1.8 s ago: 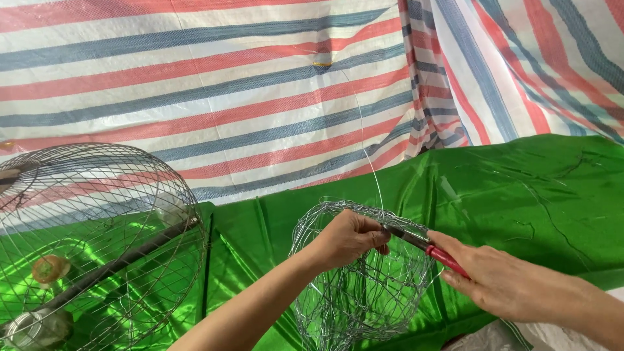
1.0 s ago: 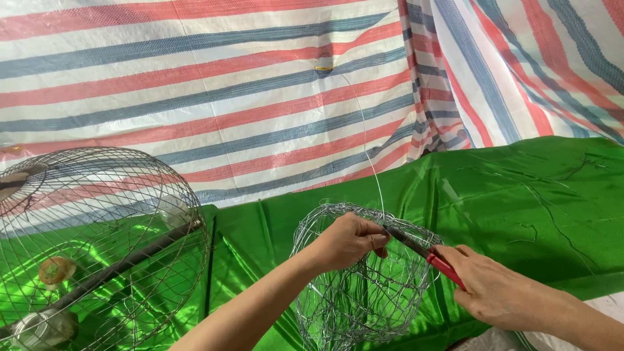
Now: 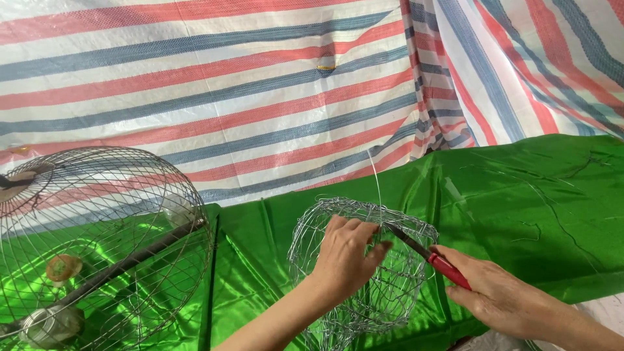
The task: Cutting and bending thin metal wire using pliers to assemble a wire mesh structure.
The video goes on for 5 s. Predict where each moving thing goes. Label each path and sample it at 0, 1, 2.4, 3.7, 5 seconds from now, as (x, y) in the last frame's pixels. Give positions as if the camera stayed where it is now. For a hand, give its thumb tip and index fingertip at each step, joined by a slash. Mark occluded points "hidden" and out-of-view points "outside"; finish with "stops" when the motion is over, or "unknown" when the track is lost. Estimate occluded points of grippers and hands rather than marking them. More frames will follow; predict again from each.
red-handled pliers: (432, 257) (444, 246) (429, 220) (398, 212) (424, 202)
long thin wire strand: (370, 152) (379, 144) (427, 141) (369, 135) (454, 126)
left hand: (392, 243)/(377, 239) (383, 239)/(382, 216) (407, 251)/(423, 231) (373, 232)/(386, 224) (383, 231)/(380, 241)
right hand: (445, 290)/(430, 248) (450, 269)/(438, 269) (423, 249)/(418, 209) (391, 235)/(380, 213) (410, 208)/(407, 196)

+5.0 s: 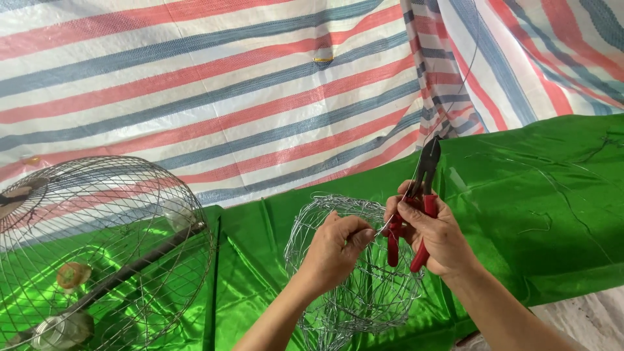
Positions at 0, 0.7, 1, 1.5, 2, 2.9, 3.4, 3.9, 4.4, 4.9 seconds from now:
red-handled pliers: (416, 199) (393, 194) (399, 209) (417, 201) (410, 234) (407, 236) (443, 243) (435, 261) (435, 263) (439, 270)
long thin wire strand: (444, 117) (387, 206) (379, 213) (417, 144) (380, 124) (401, 130) (386, 126) (395, 136) (386, 131) (401, 134)
left hand: (373, 231)/(371, 241) (370, 230)/(375, 238) (364, 226)/(370, 235) (369, 232)/(373, 232) (362, 230)/(367, 226) (370, 235)/(379, 236) (370, 226)/(374, 228) (374, 230)/(379, 230) (376, 235)/(383, 228) (380, 240)/(387, 229)
right hand: (402, 206)/(399, 193) (371, 208)/(368, 201) (377, 221)/(372, 222) (397, 214)/(394, 205) (390, 256)/(388, 228) (390, 253)/(379, 236) (440, 256)/(414, 234) (430, 272)/(445, 283) (427, 271)/(441, 275) (436, 281)/(438, 269)

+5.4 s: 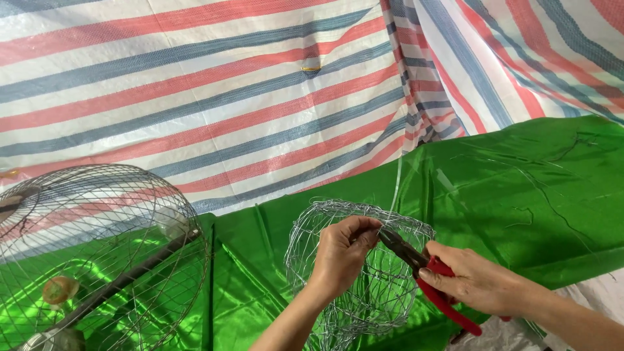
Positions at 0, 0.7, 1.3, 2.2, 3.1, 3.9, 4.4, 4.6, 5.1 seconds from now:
red-handled pliers: (427, 269) (427, 272) (437, 274) (404, 274) (417, 264) (420, 261) (417, 259) (411, 264) (426, 258)
long thin wire strand: (402, 139) (402, 142) (396, 134) (384, 134) (387, 136) (389, 137) (386, 135) (382, 137) (365, 135)
left hand: (376, 235)/(384, 228) (380, 238)/(386, 232) (378, 235)/(384, 230) (374, 236)/(380, 226) (376, 238)/(382, 231) (379, 239)/(385, 234) (389, 242)/(392, 228) (385, 239)/(387, 228) (382, 247)/(388, 223)
right hand: (420, 275)/(433, 284) (421, 277)/(422, 287) (436, 283)/(438, 290) (388, 324)/(417, 257) (421, 251)/(423, 248) (408, 268)/(419, 246) (402, 269)/(424, 235) (402, 287)/(419, 234) (429, 267)/(436, 224)

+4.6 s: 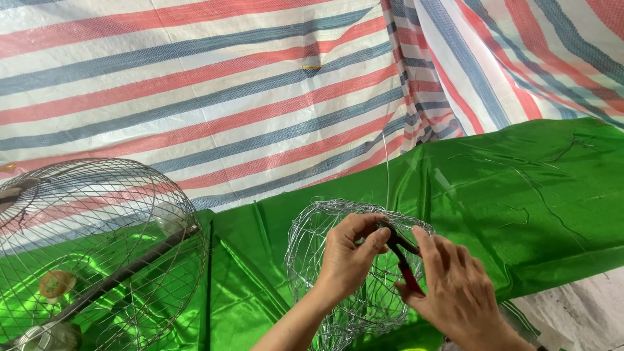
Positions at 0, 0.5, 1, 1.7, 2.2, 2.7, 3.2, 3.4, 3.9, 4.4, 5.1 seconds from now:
red-handled pliers: (411, 259) (426, 254) (429, 242) (435, 259) (444, 263) (462, 253) (422, 212) (424, 220) (419, 252) stops
long thin wire strand: (384, 134) (367, 131) (373, 139) (374, 138) (389, 139) (384, 130) (418, 120) (431, 135) (408, 139) (411, 133) (388, 131)
left hand: (386, 234)/(389, 223) (383, 242)/(389, 218) (379, 238)/(387, 223) (390, 247)/(389, 237) (392, 253)/(394, 240) (375, 239)/(378, 220) (385, 230)/(391, 234) (386, 230)/(393, 235) (385, 224)/(388, 229) (388, 221)/(391, 229) (379, 219)/(382, 228)
right hand: (402, 282)/(420, 229) (429, 263)/(437, 220) (417, 253)/(438, 215) (434, 279)/(434, 230) (450, 273)/(424, 254) (460, 280)/(442, 257) (414, 227)/(396, 201) (409, 244)/(401, 213) (409, 266)/(409, 233) (412, 258)/(405, 233) (405, 259)/(399, 237)

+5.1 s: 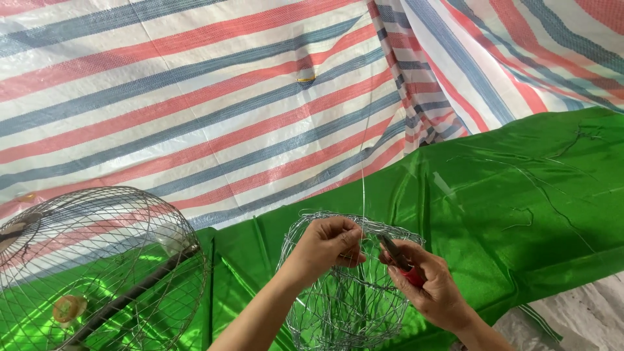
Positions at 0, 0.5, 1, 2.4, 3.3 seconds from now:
red-handled pliers: (406, 267) (407, 262) (405, 265) (440, 284) (411, 297)
long thin wire strand: (363, 144) (381, 153) (404, 148) (508, 200) (462, 164)
left hand: (358, 233)/(361, 242) (365, 240)/(369, 245) (367, 254)/(374, 248) (376, 254)/(380, 253) (373, 249)/(376, 259)
right hand: (389, 272)/(381, 250) (389, 273)/(384, 247) (387, 276)/(380, 251) (423, 293)/(416, 245) (392, 307)/(402, 260)

